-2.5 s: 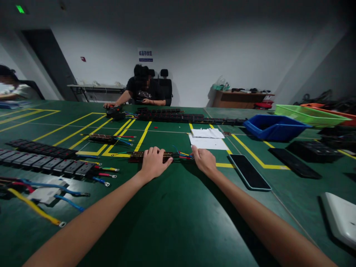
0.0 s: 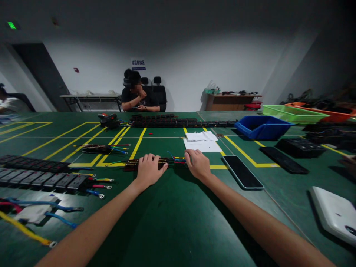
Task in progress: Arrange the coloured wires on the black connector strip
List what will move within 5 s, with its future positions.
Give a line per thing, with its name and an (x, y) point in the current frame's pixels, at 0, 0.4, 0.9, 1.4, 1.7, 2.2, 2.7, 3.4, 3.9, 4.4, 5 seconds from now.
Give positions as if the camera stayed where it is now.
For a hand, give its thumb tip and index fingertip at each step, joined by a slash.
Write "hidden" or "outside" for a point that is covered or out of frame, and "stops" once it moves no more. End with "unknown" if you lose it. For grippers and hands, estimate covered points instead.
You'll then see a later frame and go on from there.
right hand: (186, 153)/(185, 155) (185, 154)/(187, 160) (184, 154)/(184, 156) (183, 155)/(184, 160) (186, 155)/(185, 157) (187, 154)/(187, 161) (187, 153)/(187, 161) (186, 153)/(189, 163) (186, 155)/(189, 164) (187, 153)/(186, 161) (186, 153)/(187, 161)

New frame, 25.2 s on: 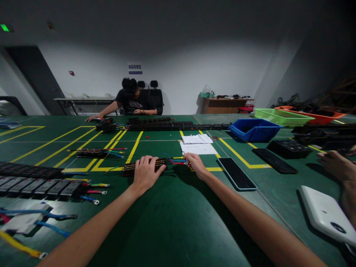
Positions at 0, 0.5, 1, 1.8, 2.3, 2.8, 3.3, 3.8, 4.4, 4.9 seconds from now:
left hand: (164, 165)/(158, 160) (166, 166)/(160, 161) (166, 167)/(160, 162) (165, 166)/(158, 162) (166, 167)/(160, 159) (170, 171)/(161, 160) (169, 171)/(161, 162) (169, 172)/(161, 164) (166, 166)/(161, 161) (166, 166)/(161, 160)
right hand: (183, 153)/(185, 161) (183, 153)/(185, 161) (180, 157)/(185, 163) (182, 154)/(185, 163) (183, 153)/(185, 161) (184, 153)/(185, 161) (181, 155)/(187, 163) (180, 160)/(185, 165) (183, 153)/(187, 163) (184, 153)/(187, 162)

